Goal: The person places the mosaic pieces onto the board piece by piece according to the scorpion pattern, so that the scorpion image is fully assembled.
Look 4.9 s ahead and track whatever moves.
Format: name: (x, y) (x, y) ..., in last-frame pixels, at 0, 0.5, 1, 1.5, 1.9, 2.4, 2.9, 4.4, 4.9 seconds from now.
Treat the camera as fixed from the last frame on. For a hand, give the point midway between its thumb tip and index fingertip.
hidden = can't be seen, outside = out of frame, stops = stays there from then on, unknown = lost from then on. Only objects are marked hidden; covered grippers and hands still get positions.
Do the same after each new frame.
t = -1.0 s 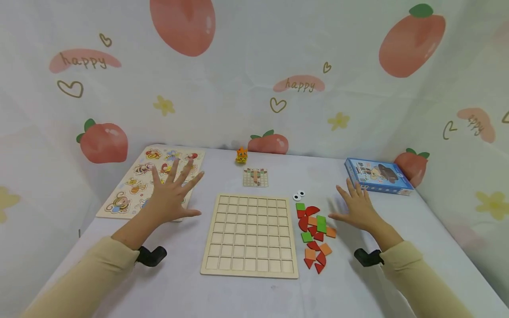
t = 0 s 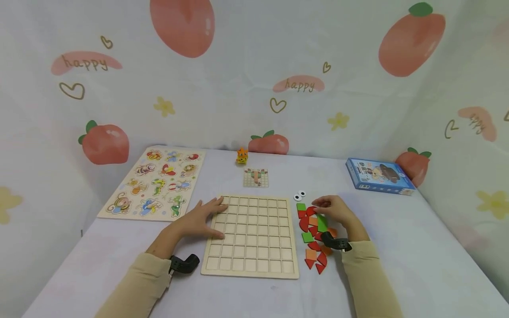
red quarter-circle mosaic piece: (314, 209) (315, 209) (317, 204) (297, 197) (276, 194) (271, 203) stops
right hand: (311, 208) (313, 211) (315, 206) (296, 196) (275, 193) (270, 200) (269, 202) (300, 200) (306, 209)

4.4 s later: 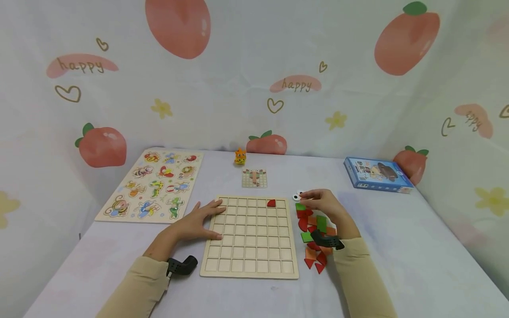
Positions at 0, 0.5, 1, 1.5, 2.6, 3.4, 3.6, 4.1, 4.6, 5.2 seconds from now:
red quarter-circle mosaic piece: (308, 212) (308, 212) (308, 212) (310, 211) (288, 207) (280, 212) stops
right hand: (298, 200) (304, 209) (306, 213) (308, 214) (287, 203) (278, 211) (279, 210) (287, 205) (308, 207) (322, 223)

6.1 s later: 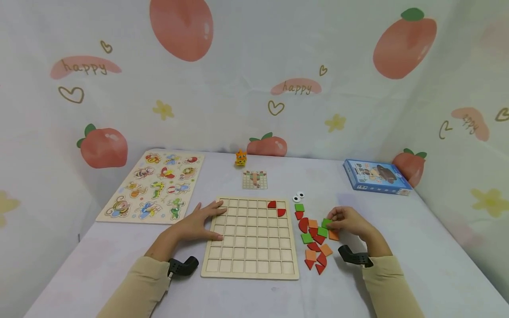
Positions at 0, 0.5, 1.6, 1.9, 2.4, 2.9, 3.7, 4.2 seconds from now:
green square mosaic piece: (326, 223) (316, 214) (273, 210) stops
right hand: (325, 225) (315, 214) (271, 209) (270, 212) (270, 213) (281, 207) (302, 220) (302, 223)

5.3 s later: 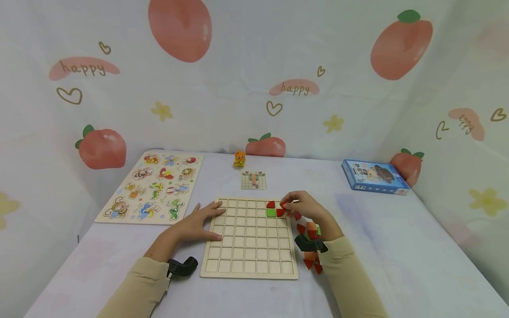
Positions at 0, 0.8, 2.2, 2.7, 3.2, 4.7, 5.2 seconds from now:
red quarter-circle mosaic piece: (285, 206) (261, 210) stops
orange square mosaic piece: (332, 235) (332, 235) (332, 235) (332, 235) (332, 235) (332, 231) (319, 223)
right hand: (280, 207) (259, 209) (275, 207) (302, 213) (323, 224) (329, 230) (316, 221)

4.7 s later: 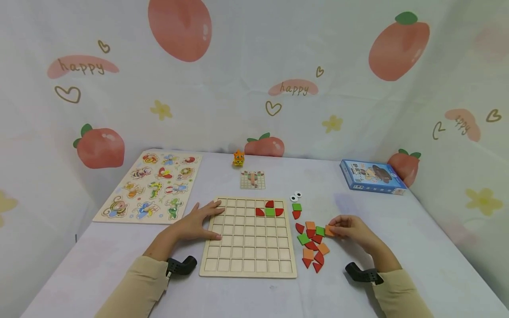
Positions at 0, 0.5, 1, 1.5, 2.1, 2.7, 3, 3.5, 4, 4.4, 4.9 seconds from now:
orange square mosaic piece: (330, 231) (318, 222) (296, 213) (279, 210) (256, 205) (249, 210) stops
right hand: (328, 229) (314, 220) (293, 213) (276, 208) (253, 204) (245, 208) (246, 209) (247, 210) (250, 209) (269, 205) (289, 206)

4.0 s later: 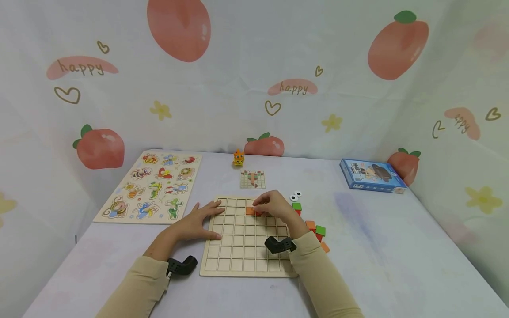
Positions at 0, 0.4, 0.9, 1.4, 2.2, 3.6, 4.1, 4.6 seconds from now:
red quarter-circle mosaic piece: (298, 212) (298, 212) (298, 212) (298, 212) (298, 216) (287, 208) (262, 205) (244, 208)
right hand: (250, 209) (269, 204) (289, 206) (294, 214) (292, 218) (281, 208) (259, 206) (242, 206)

